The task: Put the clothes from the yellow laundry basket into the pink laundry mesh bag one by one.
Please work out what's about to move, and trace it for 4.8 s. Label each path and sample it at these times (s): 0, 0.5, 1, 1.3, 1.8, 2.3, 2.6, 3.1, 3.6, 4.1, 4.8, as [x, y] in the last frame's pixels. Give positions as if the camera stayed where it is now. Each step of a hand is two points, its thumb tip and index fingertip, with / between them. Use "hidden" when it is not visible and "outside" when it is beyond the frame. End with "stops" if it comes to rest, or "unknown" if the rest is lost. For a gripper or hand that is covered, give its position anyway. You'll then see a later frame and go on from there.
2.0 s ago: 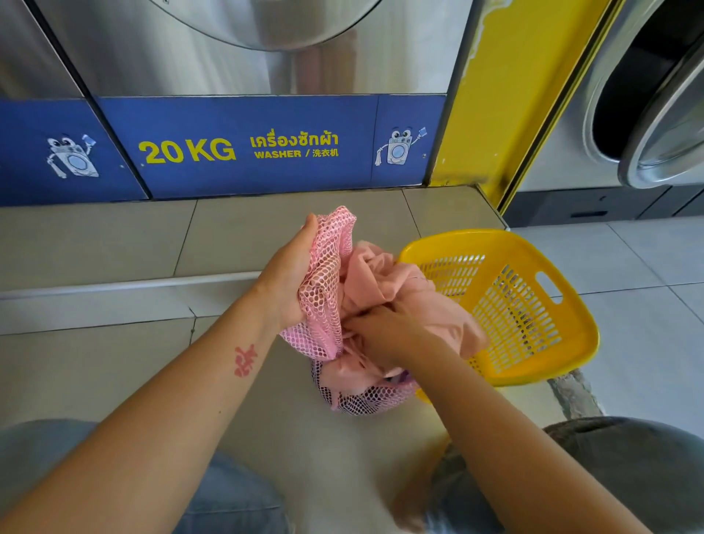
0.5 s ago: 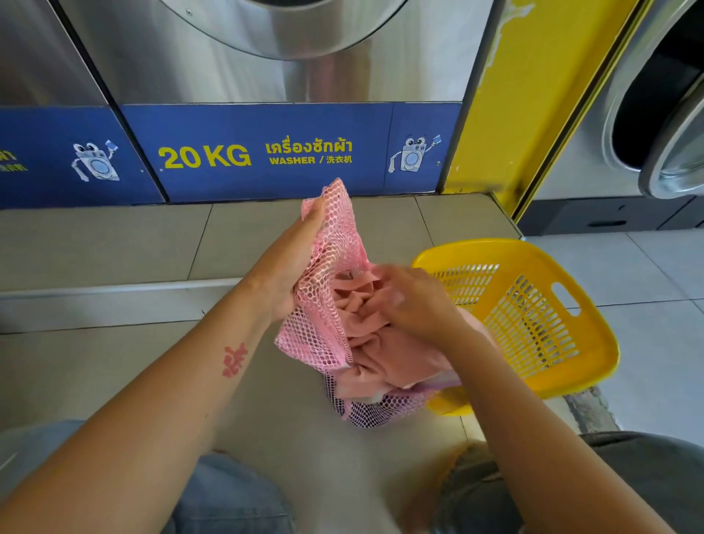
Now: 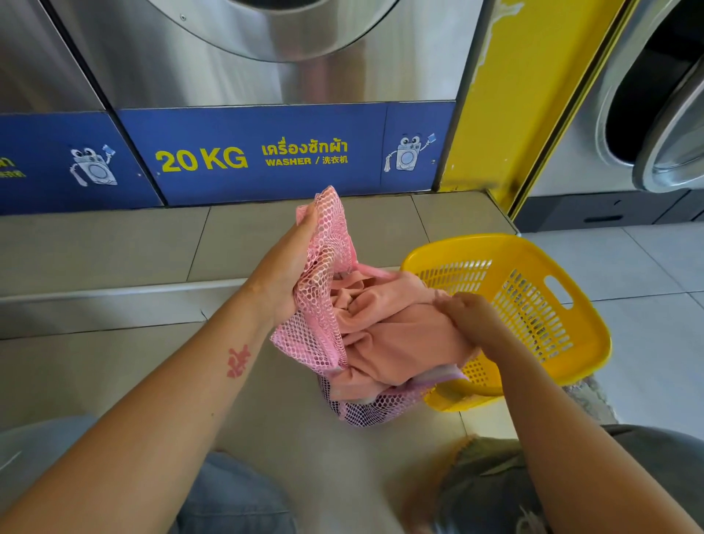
pink mesh laundry bag: [332, 319] [335, 317] [338, 318] [334, 318] [327, 310] [337, 310] [340, 312] [337, 314] [330, 312] [326, 312] [311, 305]
peach-pink garment: [394, 330] [383, 324] [382, 325] [373, 327] [364, 313] stops
purple and white striped garment: [438, 377] [438, 377] [438, 377] [438, 377] [438, 377] [421, 348] [429, 330] [410, 314] [381, 301] [349, 317] [358, 314]
left hand: [317, 207]/[342, 225] [319, 201]/[345, 222] [321, 208]/[338, 223] [313, 207]/[328, 225] [305, 202]/[326, 220] [303, 203]/[330, 219] [308, 205]/[337, 222] [304, 209]/[336, 227] [298, 210]/[328, 221] [299, 210]/[335, 226] [268, 214]/[304, 224]
right hand: [436, 297]/[448, 318] [361, 266]/[366, 260] [394, 294]/[446, 264] [411, 287]/[423, 276] [334, 318]/[319, 301] [386, 299]/[400, 249] [415, 312]/[433, 306] [387, 278]/[402, 258] [378, 259]/[368, 240] [331, 298]/[320, 284] [342, 307]/[336, 299]

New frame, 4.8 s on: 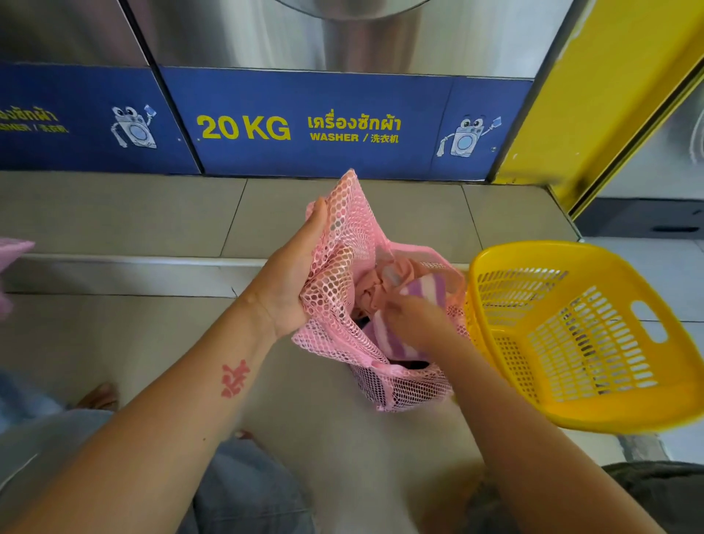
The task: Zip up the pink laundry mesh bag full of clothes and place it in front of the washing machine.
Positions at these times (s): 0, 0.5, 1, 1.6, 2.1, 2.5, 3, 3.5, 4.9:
pink mesh laundry bag: [363, 308] [360, 320] [392, 333] [397, 336] [393, 341] [391, 343] [395, 329] [369, 329] [363, 339]
peach-pink garment: [383, 286] [383, 286] [383, 286] [383, 286] [383, 286] [383, 286] [436, 323] [410, 338] [411, 362]
purple and white striped garment: [405, 317] [417, 329] [417, 329] [417, 329] [417, 329] [417, 329] [390, 326] [345, 330] [367, 361]
left hand: [326, 201]/[362, 214] [316, 237]/[348, 246] [382, 297]/[375, 303] [391, 243]/[393, 252] [378, 246]/[364, 253] [375, 260]/[379, 269] [356, 292]/[358, 304] [348, 230]/[349, 247] [261, 264]/[263, 270]
right hand: [386, 306]/[378, 295] [391, 251]/[386, 244] [412, 240]/[407, 234] [420, 245]/[401, 239] [382, 252]/[385, 259] [382, 249]/[385, 258] [460, 200]/[458, 208] [374, 217]/[369, 236] [357, 269]/[363, 276]

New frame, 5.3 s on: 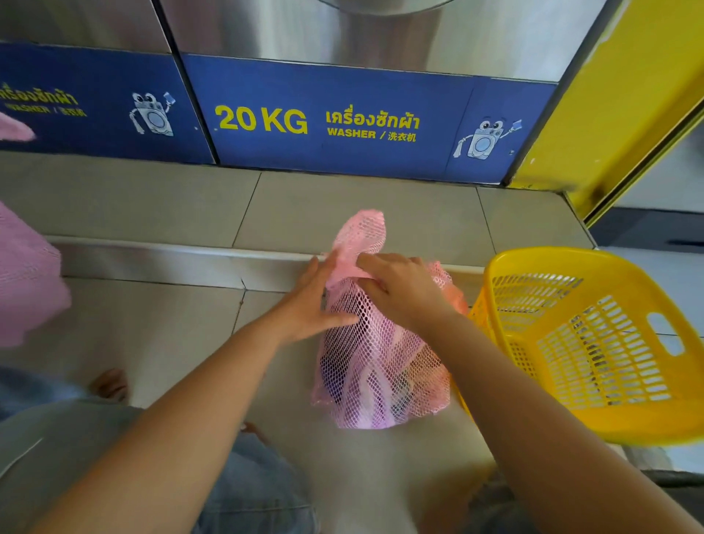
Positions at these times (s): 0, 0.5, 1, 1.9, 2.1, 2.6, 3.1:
pink mesh laundry bag: [383, 336] [371, 338] [363, 346] [358, 359] [365, 310] [389, 106] [376, 168]
purple and white striped garment: [374, 363] [374, 361] [377, 357] [364, 364] [368, 322] [385, 133] [382, 185]
left hand: [364, 314]/[343, 253] [306, 265]/[306, 271] [340, 308]/[307, 298] [299, 269]/[310, 288] [295, 210]/[316, 235] outside/[342, 7] [318, 109]/[308, 102]
right hand: [364, 276]/[364, 279] [418, 325]/[423, 268] [419, 283]/[431, 276] [425, 264]/[424, 287] [450, 197]/[435, 228] outside/[487, 12] [441, 88]/[445, 109]

